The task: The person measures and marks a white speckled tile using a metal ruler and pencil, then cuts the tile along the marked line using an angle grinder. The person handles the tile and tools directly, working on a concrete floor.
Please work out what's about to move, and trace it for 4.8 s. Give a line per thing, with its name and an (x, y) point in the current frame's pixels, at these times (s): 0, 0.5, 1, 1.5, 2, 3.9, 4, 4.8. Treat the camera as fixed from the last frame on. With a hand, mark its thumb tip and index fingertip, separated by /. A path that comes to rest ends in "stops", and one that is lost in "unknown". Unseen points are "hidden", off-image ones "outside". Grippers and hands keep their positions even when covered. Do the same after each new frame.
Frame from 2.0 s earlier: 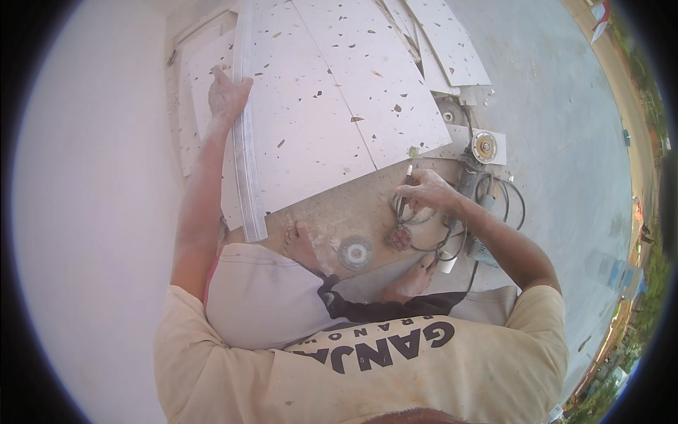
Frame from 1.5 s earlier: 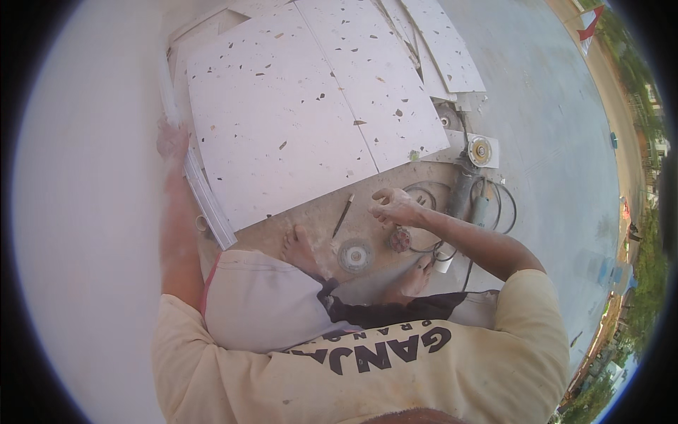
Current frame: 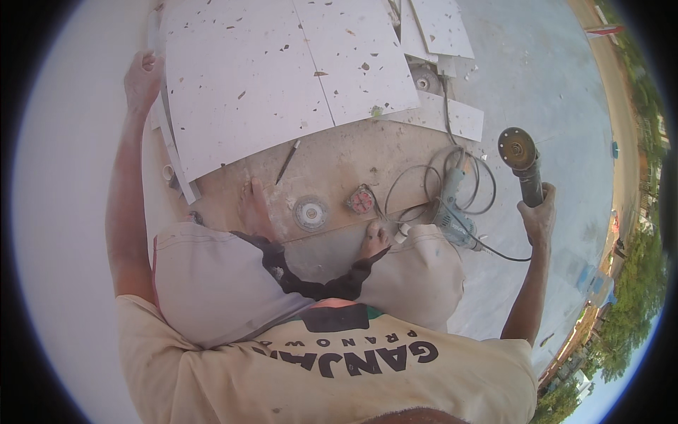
black angle grinder: (527, 172) (518, 156) (367, 177) (366, 150) (366, 159) (360, 175) (360, 174) (366, 165)
left hand: (162, 56)/(151, 52) (346, 199)/(340, 188) (375, 227)/(368, 187) (384, 200)/(372, 174) (381, 220)/(372, 192) (372, 221)/(389, 201) (372, 221)/(388, 201) (310, 145)/(301, 132)
right hand: (525, 203)/(540, 187) (496, 171)/(497, 151) (361, 151)/(370, 126) (366, 136)/(381, 116) (374, 154)/(390, 136) (374, 169)/(397, 144) (373, 169)/(396, 144) (372, 165)/(396, 138)

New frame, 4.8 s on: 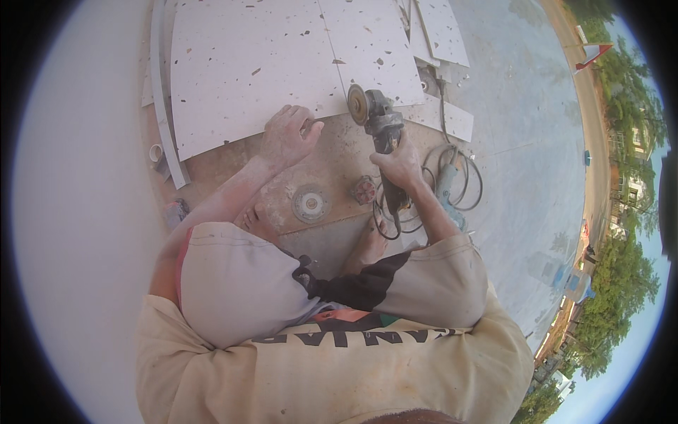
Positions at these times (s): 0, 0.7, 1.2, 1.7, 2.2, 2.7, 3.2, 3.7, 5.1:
black angle grinder: (388, 145) (387, 141) (386, 138) (387, 135) (387, 131) (387, 127) (386, 121) (384, 113) (377, 95)
left hand: (319, 130)/(309, 118) (302, 123)/(297, 79) stops
right hand: (376, 155)/(396, 133) (377, 152)/(398, 130) (376, 148)/(396, 128) (377, 145)/(397, 125) (376, 142)/(394, 123) (376, 137)/(394, 119) (376, 131)/(393, 113) (372, 123)/(391, 108) (365, 105)/(389, 91)

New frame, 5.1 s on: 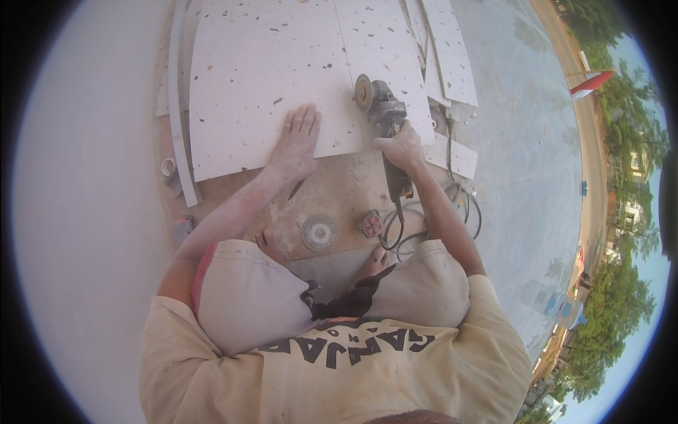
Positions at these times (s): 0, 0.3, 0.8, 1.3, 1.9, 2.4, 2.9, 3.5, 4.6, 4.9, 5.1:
black angle grinder: (390, 132) (390, 129) (390, 121) (388, 114) (387, 107) (385, 101) (385, 93) (384, 84) (378, 69) (379, 65) (378, 63)
right hand: (379, 142)/(401, 128) (380, 139)/(401, 125) (380, 132)/(399, 119) (378, 124)/(398, 112) (376, 117)/(396, 102) (373, 109)/(395, 98) (371, 102)/(395, 91) (371, 92)/(390, 83) (366, 76)/(385, 69) (367, 72)/(383, 65) (366, 69)/(382, 63)

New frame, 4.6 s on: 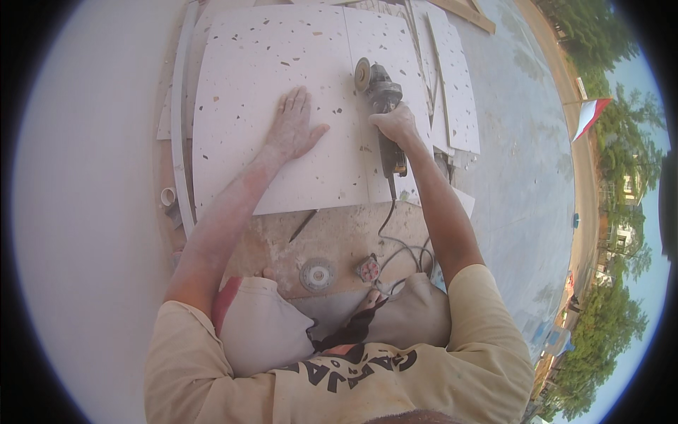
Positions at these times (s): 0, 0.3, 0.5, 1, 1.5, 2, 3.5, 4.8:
black angle grinder: (387, 112) (387, 108) (386, 105) (386, 98) (385, 93) (383, 88) (380, 67) (378, 52)
right hand: (375, 121)/(393, 112) (375, 115)/(392, 107) (375, 112)/(391, 104) (374, 104)/(389, 98) (373, 100)/(386, 93) (372, 94)/(383, 90) (368, 72)/(384, 69) (365, 56)/(379, 55)

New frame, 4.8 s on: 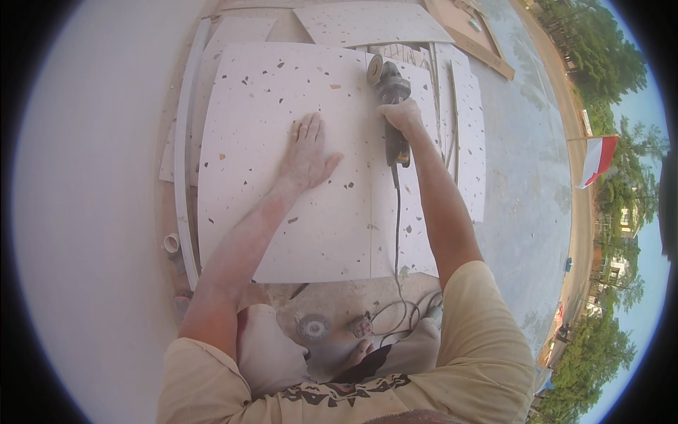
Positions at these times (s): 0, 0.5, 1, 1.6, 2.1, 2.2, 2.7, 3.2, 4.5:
black angle grinder: (394, 107) (393, 100) (394, 94) (393, 89) (391, 83) (392, 83) (390, 79) (390, 82) (392, 114)
right hand: (381, 112)/(395, 109) (380, 104)/(395, 104) (380, 97)/(395, 96) (379, 92)/(394, 92) (378, 87)/(391, 87) (378, 86)/(391, 86) (376, 81)/(390, 81) (375, 84)/(391, 83) (378, 118)/(396, 115)

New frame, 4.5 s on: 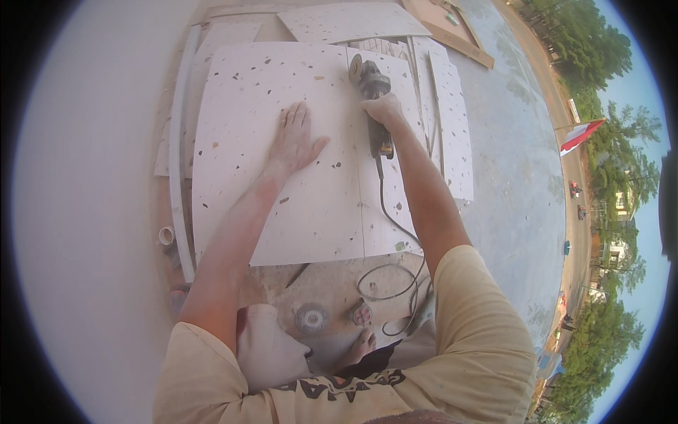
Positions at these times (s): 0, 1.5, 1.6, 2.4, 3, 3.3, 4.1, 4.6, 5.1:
black angle grinder: (376, 103) (382, 164) (382, 165) (385, 194) (387, 207) (387, 216) (389, 237) (390, 248) (389, 260)
left hand: (325, 137)/(305, 108) (313, 179)/(295, 143) (313, 180)/(295, 144) (316, 212)/(299, 170) (316, 253)/(311, 206) (314, 247)/(312, 206) stops
right hand: (362, 107)/(380, 104) (371, 169)/(389, 160) (371, 170)/(389, 161) (373, 202)/(394, 186) (375, 214)/(395, 199) (375, 223)/(398, 207) (377, 245)/(398, 230) (377, 257)/(402, 236) (378, 268)/(400, 247)

